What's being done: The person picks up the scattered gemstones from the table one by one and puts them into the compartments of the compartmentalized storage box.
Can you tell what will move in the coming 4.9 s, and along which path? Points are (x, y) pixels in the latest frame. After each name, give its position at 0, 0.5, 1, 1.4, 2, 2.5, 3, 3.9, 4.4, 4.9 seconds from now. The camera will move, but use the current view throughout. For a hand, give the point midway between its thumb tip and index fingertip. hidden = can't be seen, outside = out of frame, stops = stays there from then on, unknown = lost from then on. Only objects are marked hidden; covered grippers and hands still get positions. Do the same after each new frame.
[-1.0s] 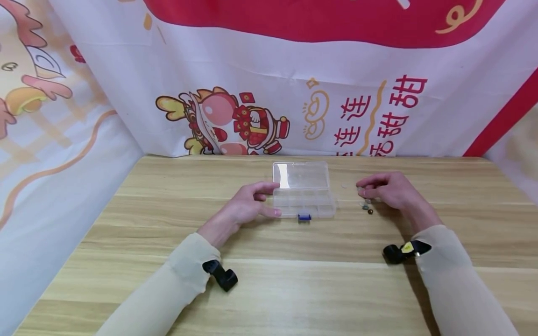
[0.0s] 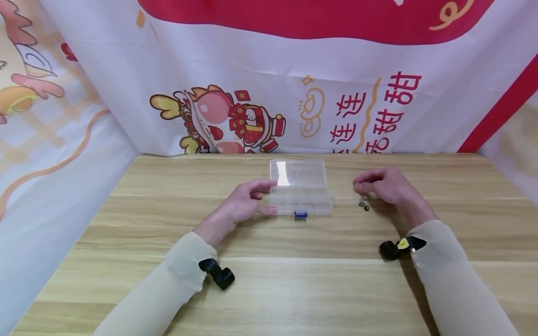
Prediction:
small clear gemstone: (355, 186) (357, 182) (354, 176) (349, 178) (333, 183) (327, 186) (323, 188) stops
right hand: (349, 183) (353, 179) (349, 174) (344, 178) (329, 185) (323, 187) (319, 189) stops

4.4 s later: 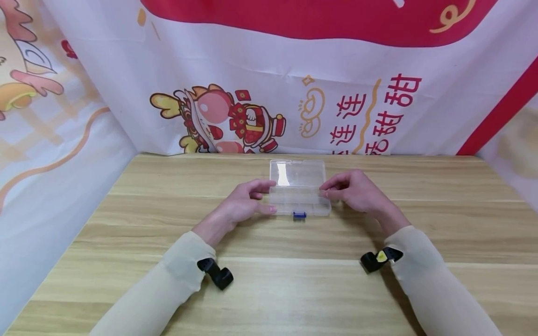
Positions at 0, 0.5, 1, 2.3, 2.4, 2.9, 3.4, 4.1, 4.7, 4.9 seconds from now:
right hand: (318, 192) (318, 193) (318, 192) (318, 193) (318, 193) (317, 193) (321, 188) (336, 178) (336, 183) (334, 184)

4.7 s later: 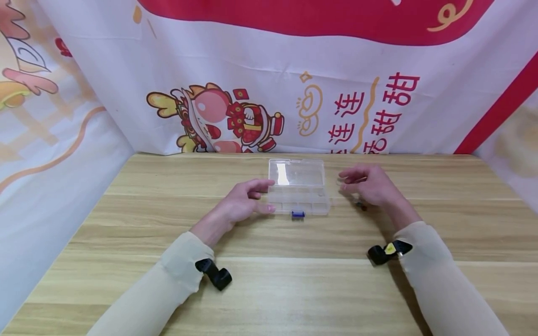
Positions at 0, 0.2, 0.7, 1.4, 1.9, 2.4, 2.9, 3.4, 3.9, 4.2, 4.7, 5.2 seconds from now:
small pale yellowish gemstone: (339, 186) (339, 186) (339, 186) (338, 188) (338, 188) (335, 180) (333, 177) (328, 178) (324, 179) (322, 179) (319, 179) (316, 180)
right hand: (334, 182) (333, 183) (333, 187) (335, 188) (335, 188) (331, 180) (327, 177) (323, 178) (320, 179) (317, 179) (314, 180) (312, 181)

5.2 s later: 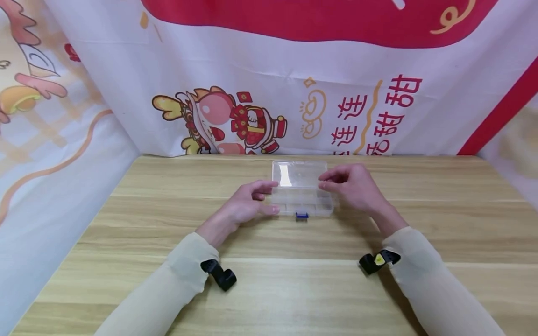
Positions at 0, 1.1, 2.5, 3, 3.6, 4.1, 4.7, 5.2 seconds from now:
small pale yellowish gemstone: (319, 182) (314, 188) (311, 191) stops
right hand: (316, 182) (310, 189) (307, 192) stops

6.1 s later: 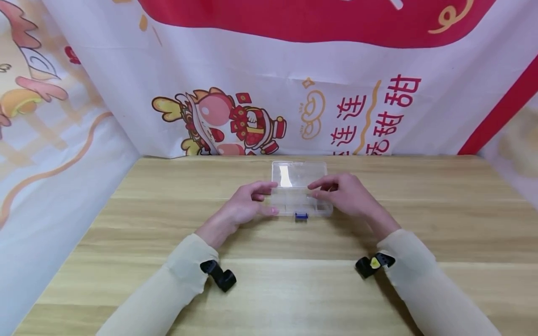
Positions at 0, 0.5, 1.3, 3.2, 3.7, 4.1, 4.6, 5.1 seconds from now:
small pale gray-green gemstone: hidden hidden (365, 198) (362, 187) (356, 182) (352, 179) (347, 177) (337, 178)
right hand: (306, 191) (323, 181) (360, 187) (358, 186) (351, 182) (347, 179) (341, 177) (333, 177)

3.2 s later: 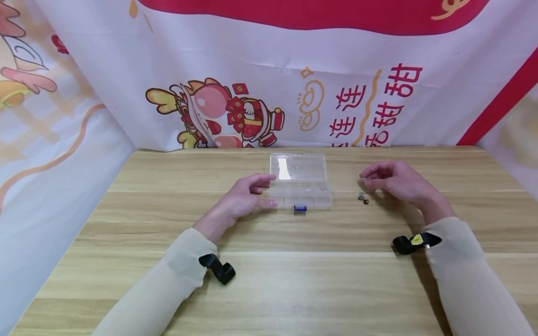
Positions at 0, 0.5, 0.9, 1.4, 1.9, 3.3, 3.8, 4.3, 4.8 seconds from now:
small pale gray-green gemstone: (361, 180) (356, 175) (351, 172) (346, 170) (336, 171) (315, 177) (312, 179) (309, 177) (299, 182)
right hand: (357, 179) (350, 175) (346, 172) (340, 170) (332, 171) (313, 179) (310, 180) (305, 180) (296, 182)

